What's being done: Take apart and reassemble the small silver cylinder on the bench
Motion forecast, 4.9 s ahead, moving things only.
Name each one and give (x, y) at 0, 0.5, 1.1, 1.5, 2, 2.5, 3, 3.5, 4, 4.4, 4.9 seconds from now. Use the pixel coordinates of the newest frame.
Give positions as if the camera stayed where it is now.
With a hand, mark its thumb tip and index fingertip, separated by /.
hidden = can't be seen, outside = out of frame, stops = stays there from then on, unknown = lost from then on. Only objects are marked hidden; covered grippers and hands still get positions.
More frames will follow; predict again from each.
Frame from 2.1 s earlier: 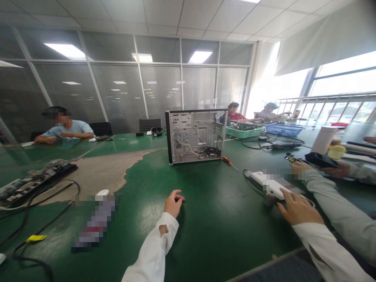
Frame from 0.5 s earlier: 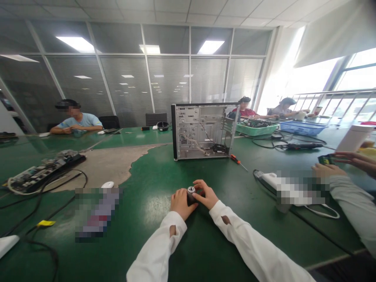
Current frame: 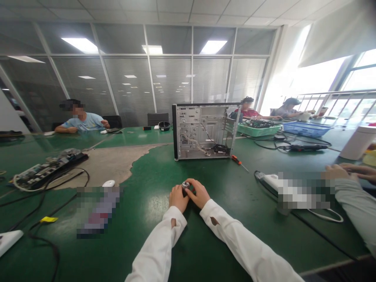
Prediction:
left hand: (187, 193)/(186, 189) (192, 195)/(188, 185) (191, 195)/(187, 187) (189, 194)/(189, 188) (186, 193)/(191, 189) (186, 192)/(195, 190) (190, 190)/(189, 190) (189, 190)/(187, 190) (184, 189)/(191, 190) (185, 188)/(195, 189) (193, 189)/(192, 189)
right hand: (189, 191)/(185, 184) (193, 195)/(189, 181) (191, 204)/(190, 182) (190, 205)/(190, 182) (190, 207)/(189, 182) (190, 208)/(189, 185) (189, 203)/(193, 182) (189, 206)/(190, 182) (188, 206)/(190, 182) (188, 206)/(189, 183) (193, 200)/(192, 182)

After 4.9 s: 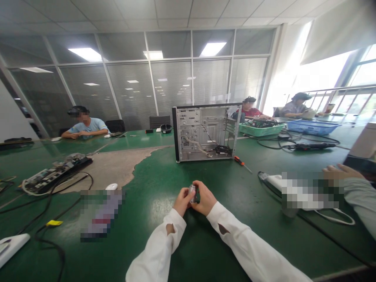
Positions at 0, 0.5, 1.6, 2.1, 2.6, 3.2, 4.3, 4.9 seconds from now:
left hand: (194, 191)/(193, 191) (194, 193)/(190, 188) (186, 187)/(195, 187) (194, 194)/(189, 187) (194, 196)/(191, 186) (194, 196)/(192, 188) (193, 196)/(189, 186) (193, 193)/(189, 186)
right hand: (194, 202)/(193, 183) (192, 206)/(192, 182) (195, 203)/(191, 182) (195, 203)/(190, 184) (194, 196)/(195, 178) (194, 194)/(194, 184) (195, 199)/(197, 181) (193, 202)/(196, 192)

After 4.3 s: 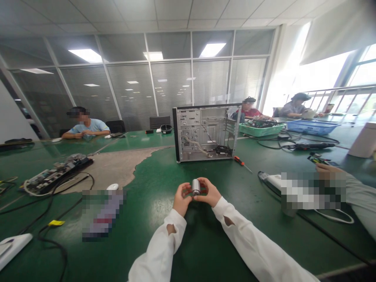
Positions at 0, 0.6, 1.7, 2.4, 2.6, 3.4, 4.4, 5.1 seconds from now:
small silver cylinder: (196, 187) (191, 189) stops
left hand: (194, 196)/(190, 186) (193, 193)/(190, 186) (194, 198)/(195, 189) (196, 201)/(194, 188) (197, 200)/(195, 190) (192, 198)/(189, 188) (186, 201)/(189, 191) (186, 200)/(189, 191)
right hand: (195, 199)/(197, 182) (194, 202)/(197, 193) (198, 188)/(196, 192) (194, 197)/(195, 183) (196, 192)/(194, 187) (203, 190)/(201, 190) (215, 190)/(209, 186) (214, 191)/(208, 186)

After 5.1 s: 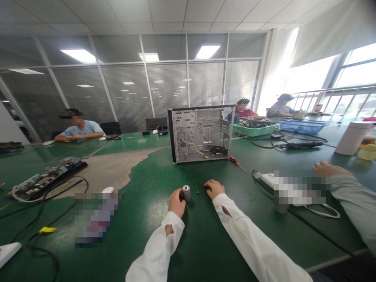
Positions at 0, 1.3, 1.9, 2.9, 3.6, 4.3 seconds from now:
small silver cylinder: (186, 193) (188, 195) (189, 195) (203, 203) (314, 222) (310, 224)
left hand: (182, 202)/(185, 192) (182, 202)/(187, 194) (182, 202)/(188, 195) (185, 203)/(192, 199) (185, 202)/(191, 198) (182, 200)/(187, 195)
right hand: (210, 191)/(204, 187) (210, 191)/(204, 186) (210, 188)/(204, 183) (203, 208)/(199, 192) (303, 219)/(321, 207) (200, 198)/(193, 195)

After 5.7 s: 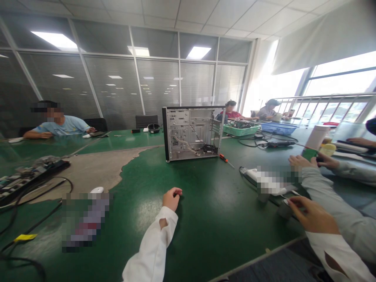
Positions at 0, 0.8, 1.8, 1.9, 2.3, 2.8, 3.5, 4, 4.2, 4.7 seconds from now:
small silver cylinder: (263, 197) hidden (182, 189) stops
right hand: (290, 203)/(291, 200) (260, 192)/(259, 190) (186, 195)/(185, 178) (187, 195)/(185, 178) (190, 197)/(182, 182) (191, 197)/(181, 185) (190, 198)/(182, 184) (187, 201)/(183, 180) stops

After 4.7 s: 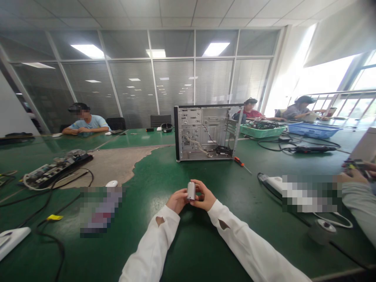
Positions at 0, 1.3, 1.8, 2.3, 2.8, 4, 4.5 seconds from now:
left hand: (189, 195)/(195, 191) (191, 189)/(194, 191) (189, 188)/(197, 191) (198, 196)/(193, 190) (196, 194)/(191, 189) (196, 194)/(195, 191) (196, 197)/(193, 191)

